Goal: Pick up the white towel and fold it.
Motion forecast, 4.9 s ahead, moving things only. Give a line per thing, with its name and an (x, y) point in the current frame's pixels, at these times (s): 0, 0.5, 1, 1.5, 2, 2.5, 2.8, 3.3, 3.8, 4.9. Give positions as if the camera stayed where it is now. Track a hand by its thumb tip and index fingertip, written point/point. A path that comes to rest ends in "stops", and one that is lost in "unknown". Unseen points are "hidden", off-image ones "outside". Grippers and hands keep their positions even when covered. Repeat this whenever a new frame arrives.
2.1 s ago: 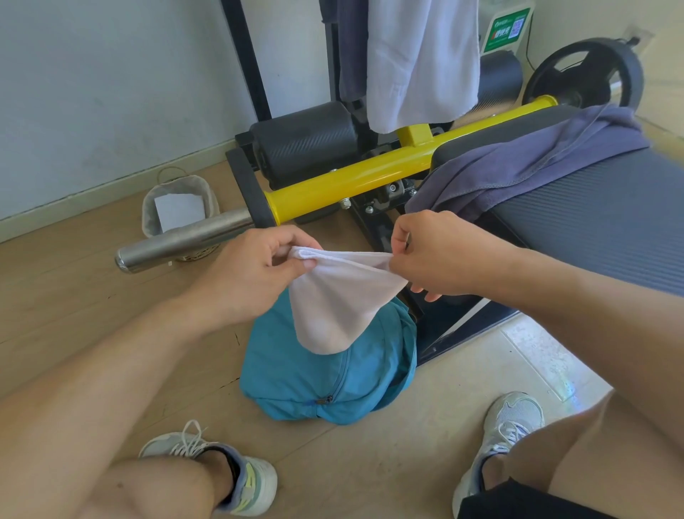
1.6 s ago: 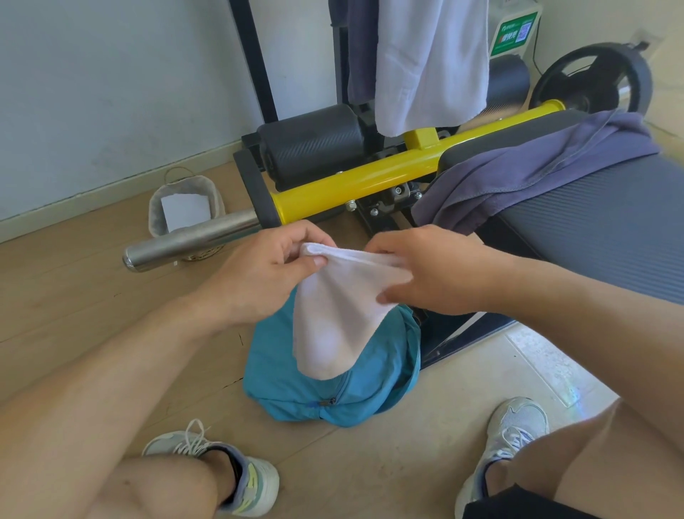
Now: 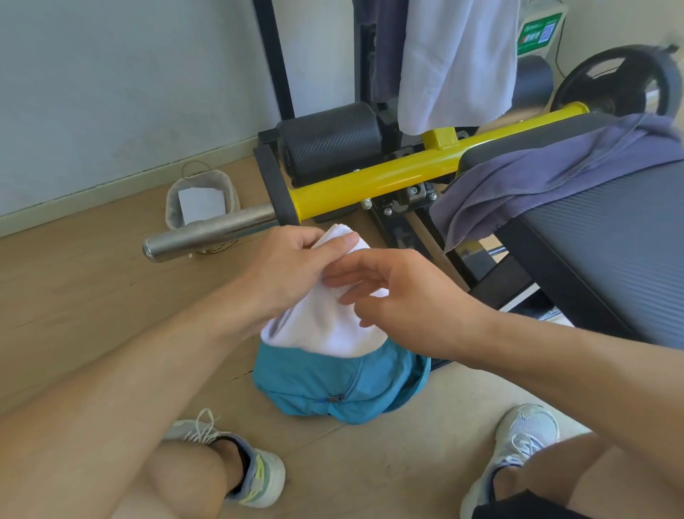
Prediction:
white towel: (325, 312) (341, 303) (340, 307) (345, 314) (345, 298) (341, 284) (321, 314) (324, 326) (339, 300) (332, 273)
left hand: (355, 234)/(346, 267) (350, 240)/(344, 266) (358, 238)/(369, 257) (365, 271)/(370, 266) (346, 240)/(353, 245) (321, 216)/(310, 237) (317, 211)/(304, 233) (360, 298)/(316, 279) (326, 269)/(304, 269) (282, 222)/(254, 223)
right hand: (362, 298)/(324, 273) (353, 259)/(362, 247) (358, 261)/(368, 258) (361, 293)/(359, 268) (356, 325)/(359, 300) (358, 284)/(379, 291) (340, 327)/(354, 312) (346, 309)/(363, 313) (385, 334)/(384, 305) (380, 286)/(400, 279)

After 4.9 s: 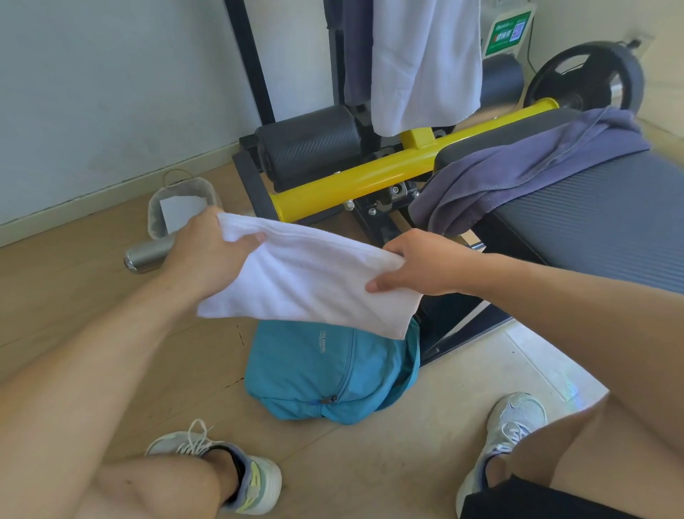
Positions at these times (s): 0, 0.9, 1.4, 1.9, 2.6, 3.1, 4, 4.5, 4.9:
white towel: (315, 276) (332, 292) (337, 292) (331, 286) (349, 278) (352, 267) (356, 302) (359, 260) (357, 269)
left hand: (263, 227)/(235, 230) (334, 246)/(340, 244) (332, 240)/(337, 241) (323, 229)/(330, 233) (318, 305)/(328, 264) (319, 231)/(319, 221) (345, 264)/(344, 264) (316, 207)/(326, 219) (347, 239)/(337, 248)
right hand: (363, 286)/(383, 278) (350, 259)/(345, 239) (335, 263)/(339, 220) (335, 267)/(348, 250) (348, 248)/(363, 240) (386, 241)/(372, 227) (361, 271)/(365, 263) (374, 210)/(357, 223) (356, 238)/(356, 229)

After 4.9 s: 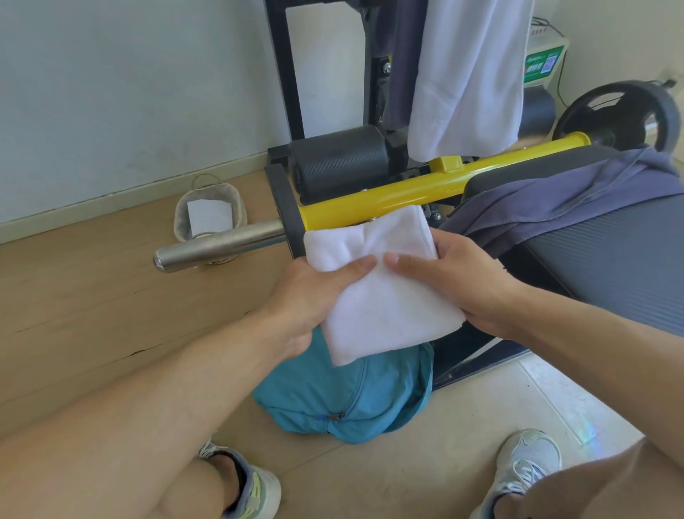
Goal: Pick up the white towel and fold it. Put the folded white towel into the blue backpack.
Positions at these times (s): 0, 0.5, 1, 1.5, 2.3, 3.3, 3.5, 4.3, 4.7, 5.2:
white towel: (383, 289) (371, 306) (369, 308) (379, 308) (356, 297) (356, 317) (354, 316) (400, 340) (417, 359) (415, 347)
blue backpack: (344, 383) (344, 383) (344, 383) (344, 383) (344, 383) (344, 383) (344, 383) (344, 383) (344, 366) (356, 351)
left hand: (375, 259)/(363, 266) (363, 253)/(380, 274) (365, 236)/(396, 261) (395, 295)/(361, 252) (355, 228)/(334, 263) (345, 231)/(327, 268) (342, 229)/(333, 268) (366, 336)/(361, 323) (398, 420)/(402, 377) (380, 405)/(385, 378)
right hand: (385, 259)/(384, 249) (381, 296)/(392, 267) (371, 282)/(377, 277) (389, 312)/(369, 285) (354, 298)/(346, 261) (355, 306)/(336, 263) (351, 302)/(337, 255) (399, 327)/(408, 316) (421, 351)/(425, 347) (421, 348)/(423, 336)

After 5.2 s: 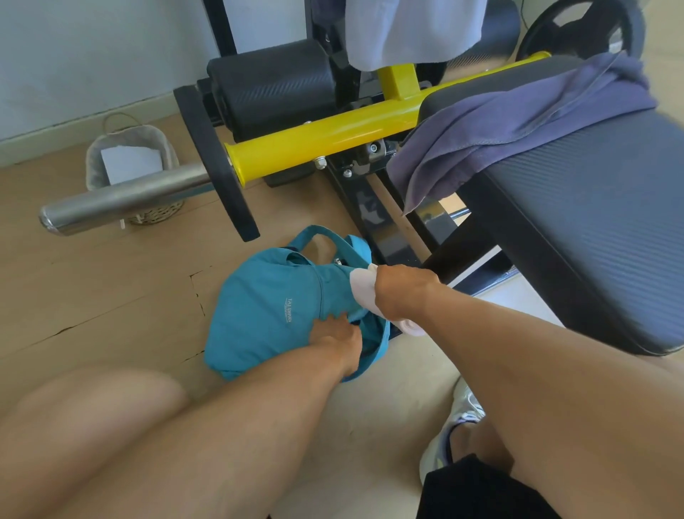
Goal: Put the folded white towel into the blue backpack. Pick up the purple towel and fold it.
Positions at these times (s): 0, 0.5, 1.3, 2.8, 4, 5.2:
white towel: (372, 297) (363, 304) (301, 308) (309, 306) hidden hidden
blue backpack: (294, 310) (304, 328) (292, 315) (299, 314) (296, 330) (291, 338)
purple towel: (515, 121) (515, 121) (515, 121) (515, 121) (515, 121) (532, 115)
left hand: (339, 359)/(344, 331) (279, 287)/(276, 268) (256, 302)/(254, 301) (255, 266)/(291, 232) (311, 288)/(317, 264) (364, 205)/(341, 134)
right hand: (378, 298)/(380, 285) (368, 296)/(369, 286) (309, 299)/(322, 286) (317, 312)/(335, 297) (358, 277)/(347, 269) (359, 143)/(356, 161)

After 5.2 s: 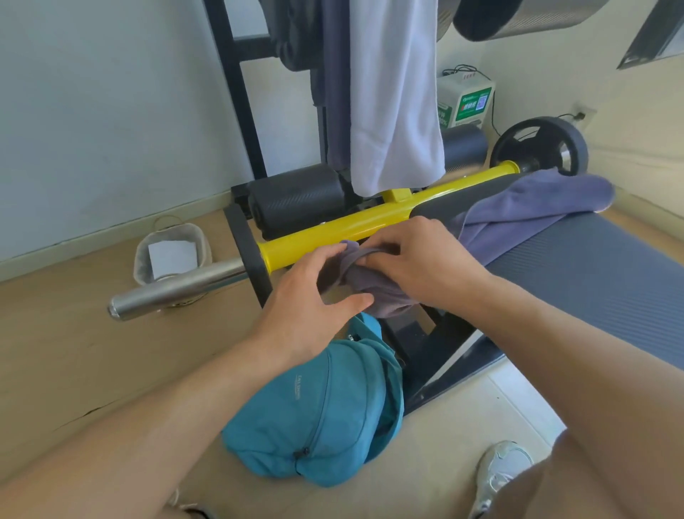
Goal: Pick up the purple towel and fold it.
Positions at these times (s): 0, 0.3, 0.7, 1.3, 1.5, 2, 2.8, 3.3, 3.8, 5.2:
purple towel: (489, 225) (473, 240) (463, 253) (368, 308) (376, 339) (339, 327) (355, 335) (332, 337) (332, 322) (336, 332)
left hand: (369, 295)/(350, 244) (339, 290)/(323, 309) (363, 296)/(350, 307) (275, 268)/(267, 299) (313, 263)/(313, 299) (317, 263)/(320, 276) (348, 293)/(348, 287) (335, 293)/(329, 268) (328, 288)/(319, 257) (308, 260)/(320, 259)
right hand: (363, 251)/(361, 262) (347, 269)/(343, 275) (343, 266)/(351, 272) (364, 264)/(376, 257) (341, 267)/(347, 275) (335, 286)/(313, 274) (345, 274)/(336, 279) (332, 297)/(325, 285) (339, 290)/(326, 255) (322, 281)/(333, 257)

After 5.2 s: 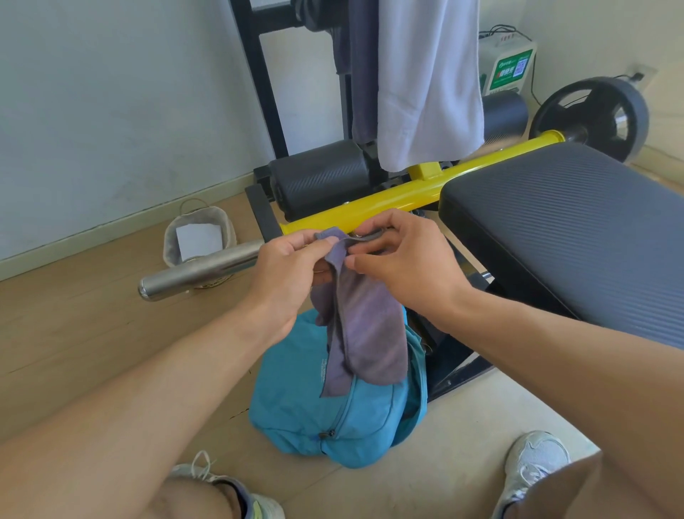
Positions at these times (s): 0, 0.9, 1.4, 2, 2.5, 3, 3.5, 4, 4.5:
purple towel: (361, 316) (362, 317) (359, 320) (339, 323) (335, 318) (334, 319) (326, 327) (337, 336) (338, 326)
left hand: (331, 240)/(344, 239) (335, 234)/(359, 246) (342, 242)/(357, 248) (339, 237)/(345, 262) (322, 225)/(321, 251) (313, 225)/(318, 253) (357, 225)/(313, 252) (372, 310)/(333, 270) (352, 244)/(320, 255)
right hand: (347, 262)/(358, 237) (360, 233)/(364, 237) (356, 238)/(363, 243) (342, 292)/(345, 286) (349, 273)/(363, 278) (347, 269)/(348, 279) (371, 304)/(359, 296) (364, 290)/(366, 275) (380, 310)/(385, 297)

